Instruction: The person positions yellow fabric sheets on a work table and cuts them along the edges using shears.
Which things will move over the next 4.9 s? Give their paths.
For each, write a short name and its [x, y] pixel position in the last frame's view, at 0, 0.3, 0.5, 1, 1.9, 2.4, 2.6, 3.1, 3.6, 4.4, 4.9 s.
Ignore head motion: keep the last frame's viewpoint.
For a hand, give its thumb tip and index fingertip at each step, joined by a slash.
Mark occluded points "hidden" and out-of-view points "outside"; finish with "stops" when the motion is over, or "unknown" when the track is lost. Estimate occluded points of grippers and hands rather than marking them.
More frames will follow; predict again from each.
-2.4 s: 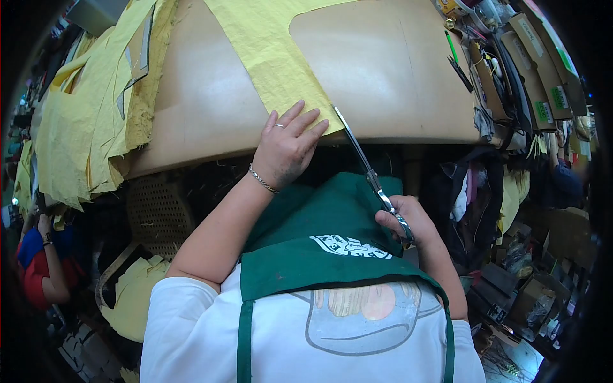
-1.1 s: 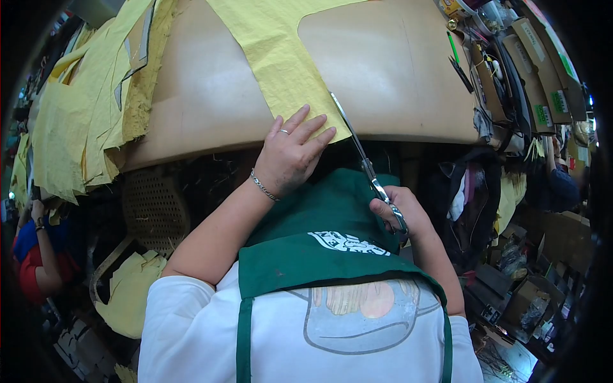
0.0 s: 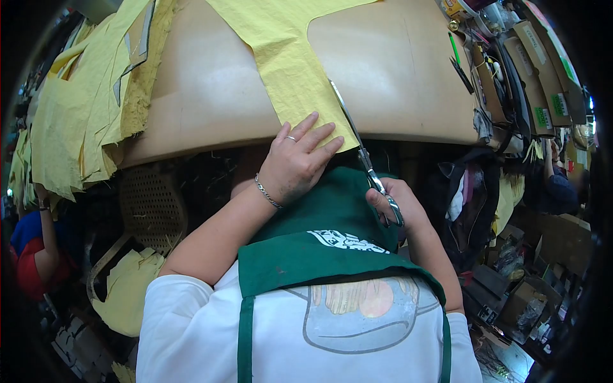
large metal shears: [364, 156] [365, 158] [366, 158] [361, 142] [357, 130] [359, 134] [360, 135] [355, 122] [358, 129] [358, 135] [358, 134]
yellow shaped fabric panel: [284, 34] [284, 35] [284, 36] [285, 38] [290, 39] [291, 42] [291, 42] [292, 44] [293, 45] [290, 50] [294, 51]
left hand: [324, 156]/[341, 140] [326, 157]/[343, 139] [326, 157]/[343, 140] [329, 166]/[344, 151] [330, 179]/[350, 162] [332, 179]/[352, 162] [332, 179]/[352, 162] [340, 193]/[360, 177] [342, 193]/[360, 178] [343, 206]/[365, 191] [347, 210]/[370, 196]
right hand: [363, 194]/[375, 204] [361, 194]/[376, 206] [365, 196]/[375, 203] [363, 179]/[370, 190] [364, 161]/[370, 179] [360, 165]/[372, 184] [360, 167]/[373, 186] [367, 149]/[366, 171] [372, 161]/[375, 180] [363, 169]/[370, 182] [368, 167]/[367, 183]

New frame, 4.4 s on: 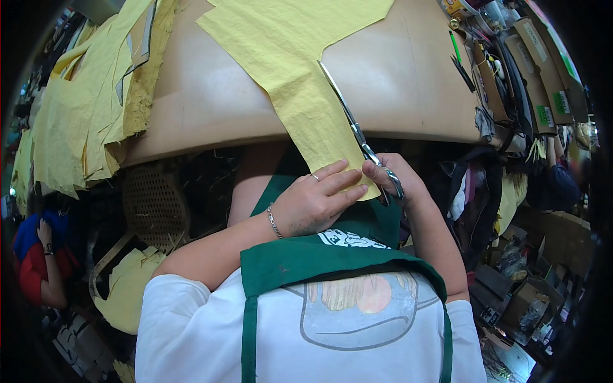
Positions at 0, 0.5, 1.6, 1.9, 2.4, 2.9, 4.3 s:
large metal shears: [357, 133] [358, 132] [366, 138] [365, 133] [369, 137] [368, 138] [372, 149]
yellow shaped fabric panel: [289, 49] [292, 50] [294, 51] [295, 48] [302, 40] [312, 34] [308, 31]
left hand: [343, 204]/[364, 188] [347, 208]/[369, 194] [355, 203]/[374, 188] [361, 201]/[378, 185] [361, 198]/[379, 182] [361, 197]/[384, 182] [310, 159]/[347, 130]
right hand: [363, 166]/[370, 181] [367, 165]/[367, 181] [378, 171]/[377, 185] [376, 160]/[377, 179] [382, 168]/[382, 187] [374, 168]/[381, 187] [375, 178]/[374, 199]

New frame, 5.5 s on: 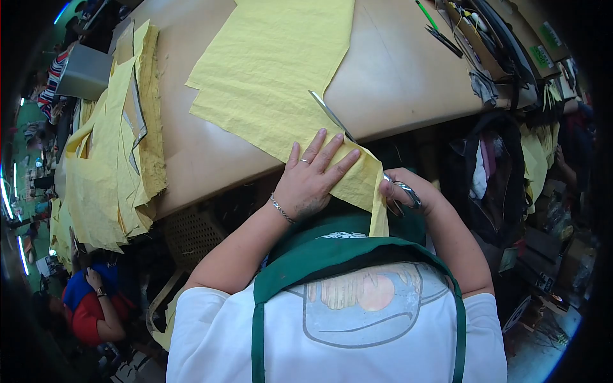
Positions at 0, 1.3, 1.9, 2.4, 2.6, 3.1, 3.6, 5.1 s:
large metal shears: [360, 151] [398, 175] [403, 174] [396, 171] [358, 165] [347, 170] [346, 170] [353, 165]
yellow shaped fabric panel: [276, 79] [303, 89] [312, 92] [275, 83] [223, 122] [209, 130] [215, 124] [210, 125]
left hand: [325, 182]/[357, 153] [366, 190]/[402, 156] [274, 83]/[257, 57] [202, 86]/[181, 72] [170, 170]/[145, 158] [300, 198]/[276, 157] [304, 186]/[293, 179] [312, 182]/[302, 175]
right hand: [381, 185]/[380, 198] [399, 214]/[409, 217] [400, 214]/[402, 213] [391, 208]/[397, 206] [364, 207]/[381, 203] [355, 208]/[377, 207] [356, 204]/[376, 208] [378, 198]/[391, 199]

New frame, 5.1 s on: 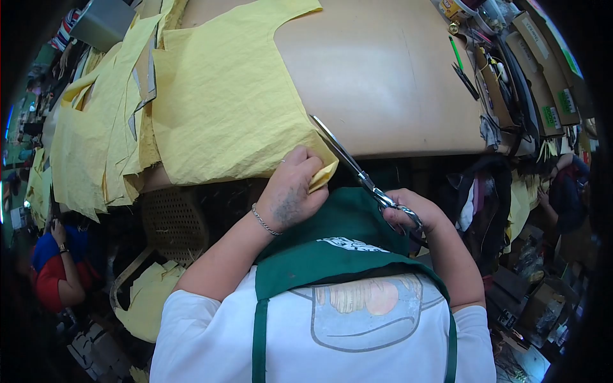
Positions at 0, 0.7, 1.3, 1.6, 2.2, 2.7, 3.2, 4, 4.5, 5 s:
large metal shears: [364, 179] [400, 201] [386, 210] [406, 209] [367, 195] [359, 190] [357, 188] [378, 194] [383, 196] [377, 187]
yellow shaped fabric panel: [228, 105] [237, 107] [236, 110] [236, 109] [237, 110] [236, 111] [240, 112] [262, 110] [272, 109] [268, 109]
left hand: [324, 188]/[315, 179] [324, 175]/[327, 153] [315, 183]/[326, 166] [316, 182]/[328, 166] [317, 180]/[326, 166] [316, 180]/[327, 167] [320, 184]/[332, 168] [332, 179]/[348, 166] [342, 177]/[358, 164] [344, 182]/[359, 169]
right hand: [384, 216]/[391, 218] [415, 242]/[416, 238] [410, 251]/[408, 245] [424, 251]/[424, 244] [389, 233]/[393, 230] [381, 230]/[384, 225] [378, 228]/[379, 223] [385, 233]/[395, 231] [383, 237]/[397, 238] [385, 228]/[390, 226]

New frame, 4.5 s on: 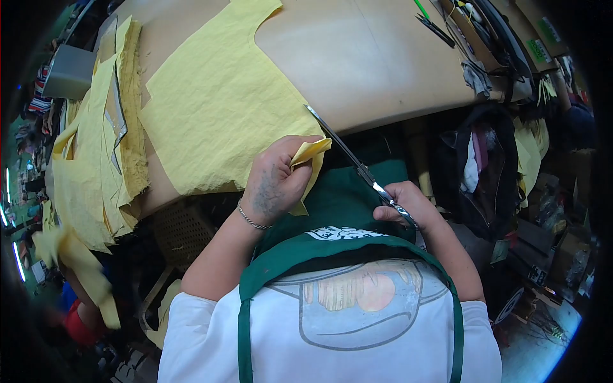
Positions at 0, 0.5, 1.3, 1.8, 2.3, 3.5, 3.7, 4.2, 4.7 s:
large metal shears: [364, 172] [353, 164] [348, 160] [348, 163] [346, 163] [332, 150] [335, 151] [338, 155] [321, 140]
yellow shaped fabric panel: [225, 113] [221, 114] [216, 113] [215, 116] stops
left hand: [305, 162]/[321, 145] [309, 167]/[323, 150] [304, 168]/[319, 151] [307, 171]/[320, 153] [307, 175]/[318, 156] [305, 182]/[318, 163] [303, 182]/[317, 164] [301, 182]/[315, 165] [302, 194]/[316, 179]
right hand: [370, 217]/[391, 214] [367, 207]/[380, 203] [363, 203]/[376, 202] [360, 206]/[375, 202] [356, 204]/[373, 203] [343, 188]/[357, 191] [343, 192]/[361, 194] [340, 195]/[362, 199] [328, 173]/[342, 182]

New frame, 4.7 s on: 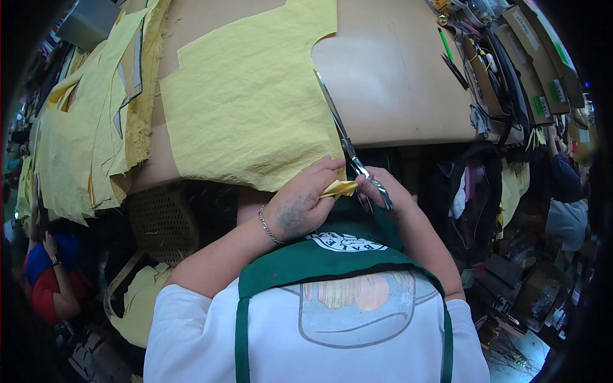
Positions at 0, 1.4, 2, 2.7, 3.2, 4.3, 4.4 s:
large metal shears: [349, 148] [341, 126] [344, 136] [354, 152] [342, 142] [357, 161] [357, 162]
yellow shaped fabric panel: [255, 103] [249, 92] [255, 96] [261, 100] [259, 108] [273, 120] [274, 121]
left hand: [329, 195]/[343, 184] [307, 161]/[300, 115] unknown
right hand: [356, 180]/[357, 191] [354, 152]/[357, 176] [343, 166]/[359, 185] [364, 184]/[372, 196] [358, 172]/[364, 188] [360, 196]/[372, 205] [360, 197]/[372, 206]

